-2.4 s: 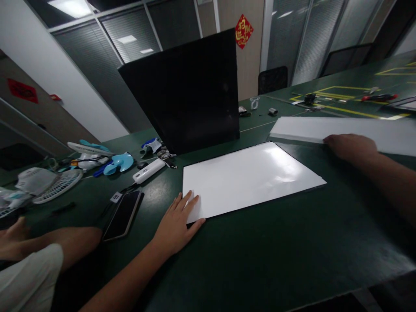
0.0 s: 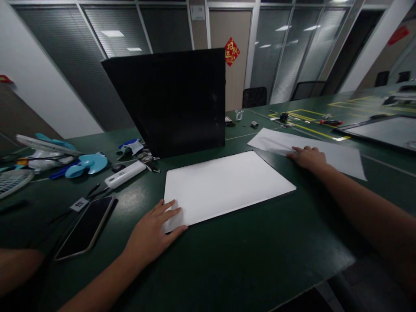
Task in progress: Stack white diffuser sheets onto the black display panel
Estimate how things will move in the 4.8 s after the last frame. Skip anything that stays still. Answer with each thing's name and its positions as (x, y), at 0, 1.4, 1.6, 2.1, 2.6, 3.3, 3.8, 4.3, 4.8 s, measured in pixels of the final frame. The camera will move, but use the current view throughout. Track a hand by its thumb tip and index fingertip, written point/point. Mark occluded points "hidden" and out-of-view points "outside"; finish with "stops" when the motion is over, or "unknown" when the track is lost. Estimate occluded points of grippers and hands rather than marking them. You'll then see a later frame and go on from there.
matte white diffuser sheet: (306, 151) (223, 186) stops
left hand: (183, 226)/(180, 210) (185, 241)/(180, 203) (185, 240)/(181, 203) (179, 227)/(181, 205) stops
right hand: (287, 154)/(294, 150) (272, 159)/(275, 156) (272, 159)/(275, 159) (268, 162)/(269, 161) stops

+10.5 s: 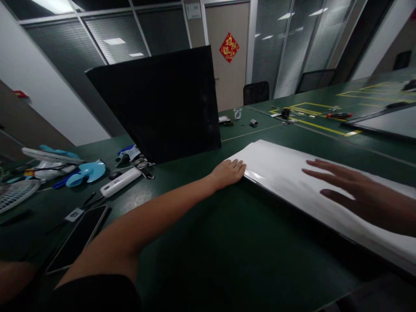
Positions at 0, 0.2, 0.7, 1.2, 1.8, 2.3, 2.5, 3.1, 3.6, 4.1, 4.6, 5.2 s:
black display panel: hidden hidden (316, 202) (308, 191) (269, 196) (199, 198) stops
matte white diffuser sheet: hidden hidden hidden hidden hidden hidden hidden hidden (299, 157) (299, 157) (315, 145) (213, 185)
matte white diffuser sheet: (318, 186) (329, 180) (335, 171) (330, 163) (329, 142) (317, 142) (315, 142) (282, 155) (205, 191) stops
left hand: (238, 171)/(244, 167) (252, 173)/(261, 167) (252, 175)/(252, 174) (251, 173)/(259, 167) (214, 220)/(224, 203) (169, 256)/(178, 232) (164, 242)/(171, 214) (161, 239)/(169, 211) (155, 229)/(153, 199) (158, 231)/(163, 207) (159, 229)/(163, 207) (153, 228)/(154, 199)

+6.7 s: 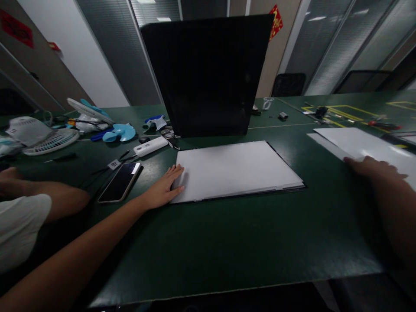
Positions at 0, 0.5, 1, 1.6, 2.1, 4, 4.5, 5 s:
glossy white sheet: (374, 153) (368, 154) (339, 134) (232, 169) stops
right hand: (345, 155)/(367, 160) (343, 156)/(353, 156) (334, 139)/(344, 130) (258, 185)/(246, 175) (269, 170)/(264, 157) unknown

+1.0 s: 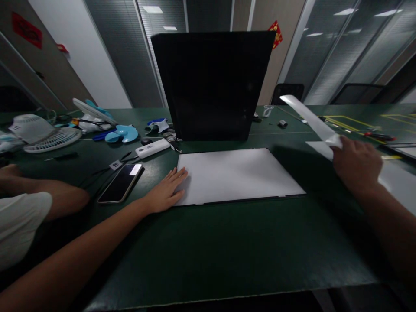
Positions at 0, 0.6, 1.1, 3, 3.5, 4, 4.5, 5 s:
glossy white sheet: (338, 143) (235, 173) stops
matte white diffuser sheet: (387, 176) (387, 176) (387, 176) (387, 176) (387, 176) (387, 176) (352, 163) (323, 134)
left hand: (184, 191)/(188, 173) (185, 186)/(185, 165) (186, 190)/(181, 166) unknown
right hand: (333, 148)/(342, 140) (259, 190)/(247, 180) (270, 175)/(264, 163) unknown

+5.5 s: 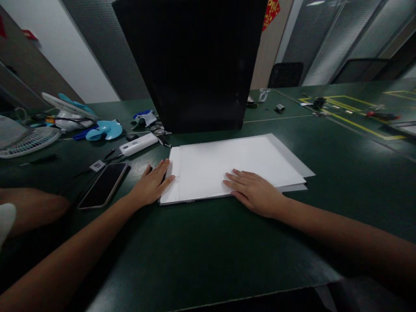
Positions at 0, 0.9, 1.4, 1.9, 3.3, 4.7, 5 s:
matte white diffuser sheet: (237, 166) (230, 167) (234, 165) (240, 163) (357, 174) (333, 142) (269, 158)
left hand: (173, 177)/(170, 162) (181, 184)/(178, 163) (183, 184)/(179, 163) (182, 185)/(178, 162) (292, 168)/(296, 166) (178, 207)/(204, 191) (182, 201)/(199, 193)
right hand: (234, 194)/(223, 184) (272, 155)/(282, 148) (279, 150)/(284, 151) (289, 146)/(291, 135) (367, 191)/(353, 167) (322, 146)/(325, 144) (257, 176)/(243, 168)

